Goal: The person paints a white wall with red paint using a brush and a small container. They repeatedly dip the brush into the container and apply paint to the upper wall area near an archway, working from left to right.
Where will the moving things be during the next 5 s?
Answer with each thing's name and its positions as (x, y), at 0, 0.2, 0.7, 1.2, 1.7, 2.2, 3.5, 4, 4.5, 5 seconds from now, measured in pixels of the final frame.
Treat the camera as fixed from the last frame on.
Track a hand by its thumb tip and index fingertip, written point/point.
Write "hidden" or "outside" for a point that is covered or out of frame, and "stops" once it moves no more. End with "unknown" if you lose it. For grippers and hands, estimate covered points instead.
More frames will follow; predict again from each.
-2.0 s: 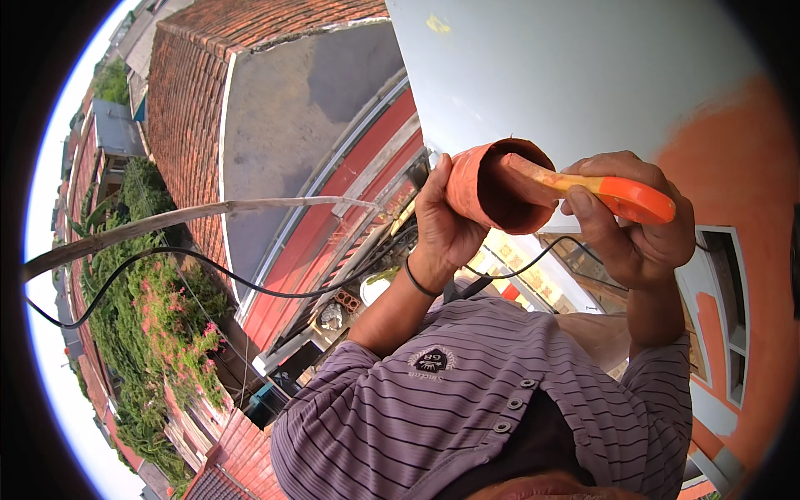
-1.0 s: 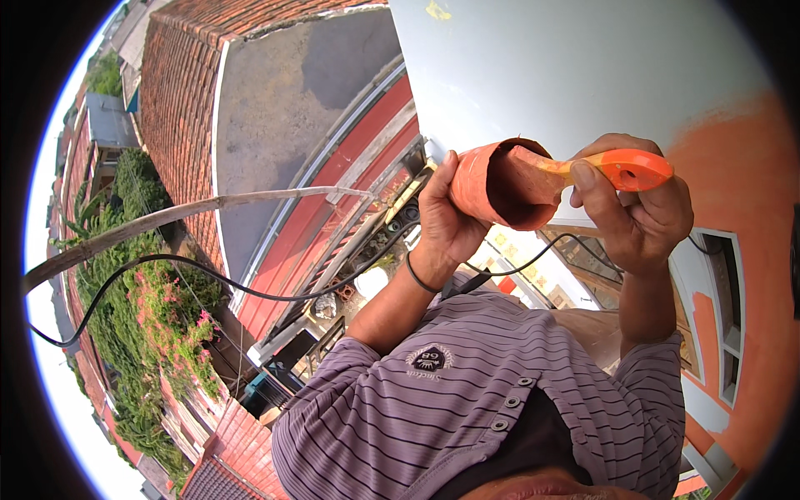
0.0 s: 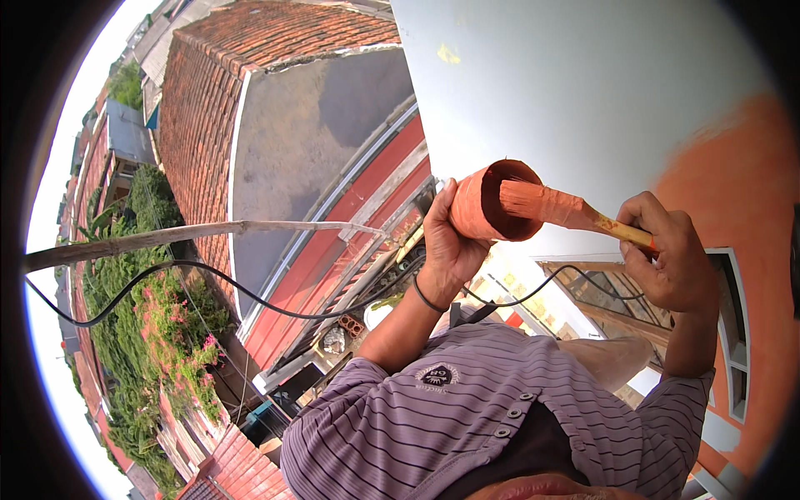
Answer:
small paint-covered container: (495, 201) (495, 197) (483, 186) (427, 172) (424, 184) (444, 180) (431, 185) stops
orange-handled paintbrush: (578, 214) (575, 209) (561, 205) (501, 153) hidden hidden hidden hidden hidden hidden
left hand: (446, 179)/(479, 173) (445, 177)/(481, 167) (437, 172)/(471, 160) (391, 168)/(427, 144) (383, 185)/(411, 160) (394, 179)/(430, 157) (382, 186)/(413, 165) stops
right hand: (625, 243)/(623, 227) (615, 240)/(617, 225) (603, 227)/(605, 210) (543, 171)/(546, 146) unknown

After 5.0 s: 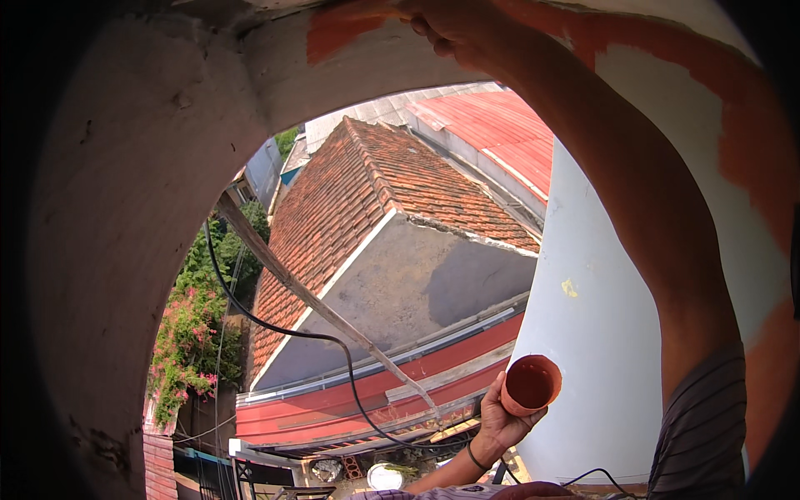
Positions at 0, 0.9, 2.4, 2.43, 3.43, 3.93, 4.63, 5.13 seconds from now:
small paint-covered container: (531, 385) (521, 388) (515, 388) stops
orange-handled paintbrush: (381, 9) (428, 15) (402, 9) (406, 10) (427, 8) (532, 24) (542, 26) (587, 47)
left hand: (500, 374)/(525, 368) (492, 377)/(515, 371) (489, 382)/(513, 372) stops
right hand: (401, 9)/(410, 15) (431, 25)/(425, 25) (401, 12)/(405, 20) (409, 12)/(413, 20) (418, 26)/(428, 33) (544, 24)/(546, 30) (537, 21)/(546, 34) (588, 29)/(589, 42)

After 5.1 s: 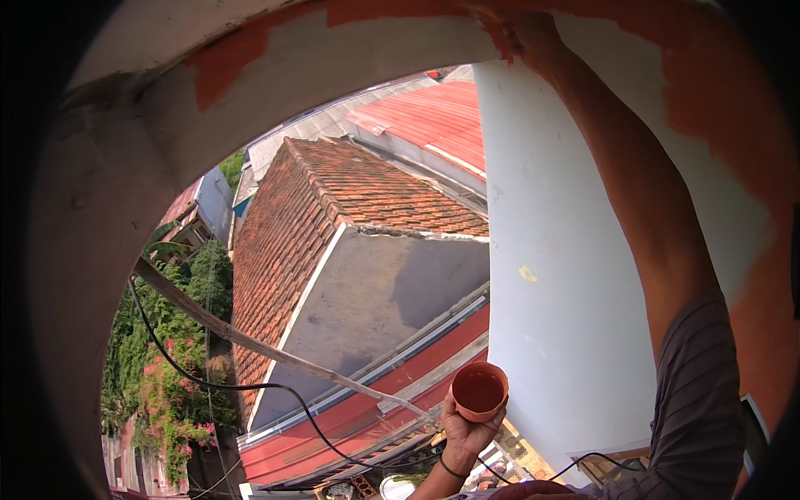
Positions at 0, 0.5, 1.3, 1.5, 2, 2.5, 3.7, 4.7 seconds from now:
small paint-covered container: (480, 391) (476, 392) (480, 388) (481, 390) (485, 387) (485, 388) (509, 392) (579, 424)
orange-handled paintbrush: (490, 20) (496, 20) (455, 15) (506, 16) (471, 20) (453, 8) hidden (592, 364)
left hand: (451, 386)/(475, 373) (448, 389)/(472, 375) (453, 386)/(477, 373) (455, 386)/(479, 373) (459, 384)/(484, 371) (455, 383)/(483, 369) (471, 386)/(501, 376) (544, 397)/(562, 405)
right hand: (489, 1)/(491, 14) outside (471, 25)/(474, 32) (524, 36)/(524, 30) (477, 48)/(468, 31) (456, 28)/(446, 15) (577, 101)/(564, 99) (572, 421)/(574, 393)

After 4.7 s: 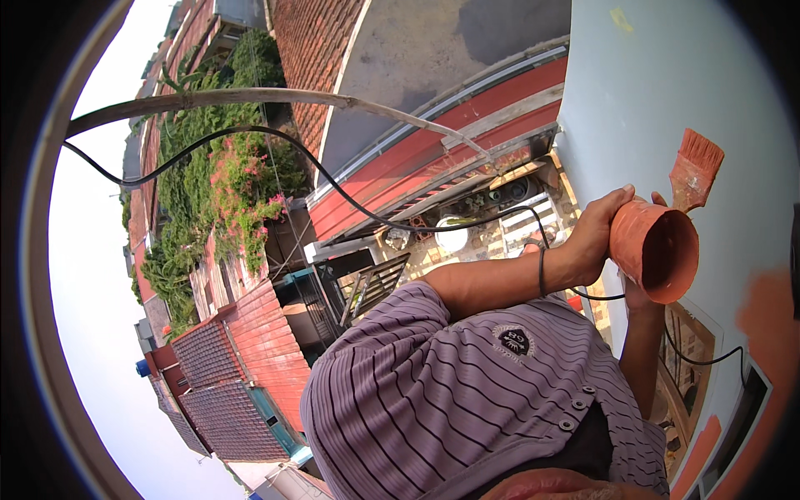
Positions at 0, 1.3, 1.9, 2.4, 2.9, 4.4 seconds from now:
small paint-covered container: (652, 250) (668, 265) (652, 264) (660, 265) (660, 268) (649, 242)
orange-handled paintbrush: (690, 181) (700, 198) (693, 200) (691, 199) (690, 195) (697, 201)
left hand: (626, 186)/(643, 209) (504, 339)/(468, 268) unknown
right hand: (645, 238)/(657, 201) (674, 255)/(666, 215) (673, 242)/(660, 221) (675, 251)/(662, 216) (679, 251)/(660, 218) (681, 230)/(653, 209)

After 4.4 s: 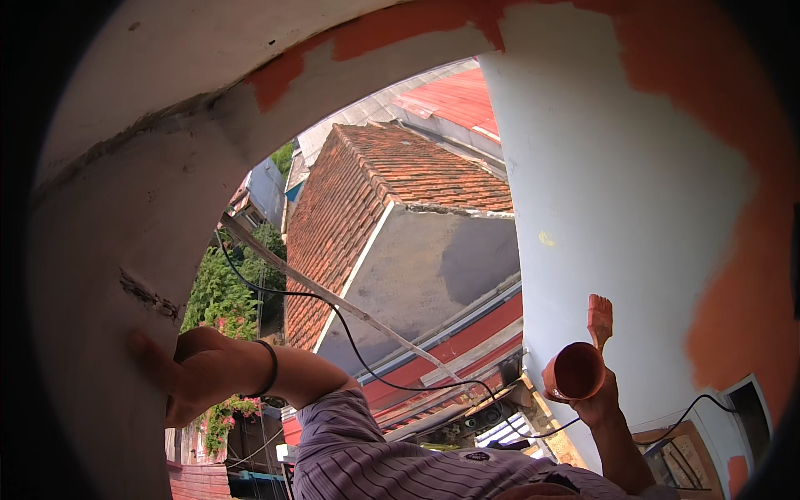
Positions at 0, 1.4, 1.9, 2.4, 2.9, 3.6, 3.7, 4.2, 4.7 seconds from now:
small paint-covered container: (575, 372) (454, 330) (477, 343) (466, 342) (474, 342) (472, 343) (472, 343) (453, 348) (459, 348)
orange-handled paintbrush: (600, 327) (510, 204) (325, 77) (373, 38) (286, 85) (257, 101) (252, 102) (307, 71) (258, 99)
left hand: (130, 339)/(112, 335) (484, 353)/(456, 312) (497, 373)/(473, 325) (488, 371)/(463, 326) (495, 372)/(473, 327) unknown
right hand: (596, 353)/(570, 350) (510, 238)/(511, 254) (352, 73)/(362, 64) (395, 22)/(395, 20) (313, 63)/(322, 61) (278, 84)/(285, 79) (269, 90)/(272, 85) (333, 56)/(339, 50) (288, 87)/(279, 82)

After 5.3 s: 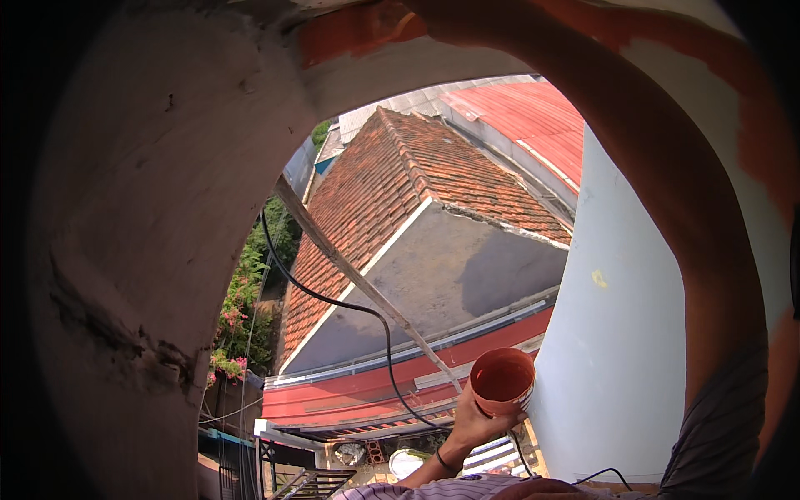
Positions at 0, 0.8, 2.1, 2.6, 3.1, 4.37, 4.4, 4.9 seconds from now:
orange-handled paintbrush: (388, 25) (328, 51) (337, 40) (424, 9) (429, 8) (506, 26) (511, 27) (610, 46)
right hand: (426, 21)/(406, 16) (343, 38)/(331, 48) (358, 32)/(330, 36) (463, 15)/(429, 8) (472, 13)/outside (537, 46)/(531, 29) (544, 46)/(537, 30) (610, 48)/(607, 54)

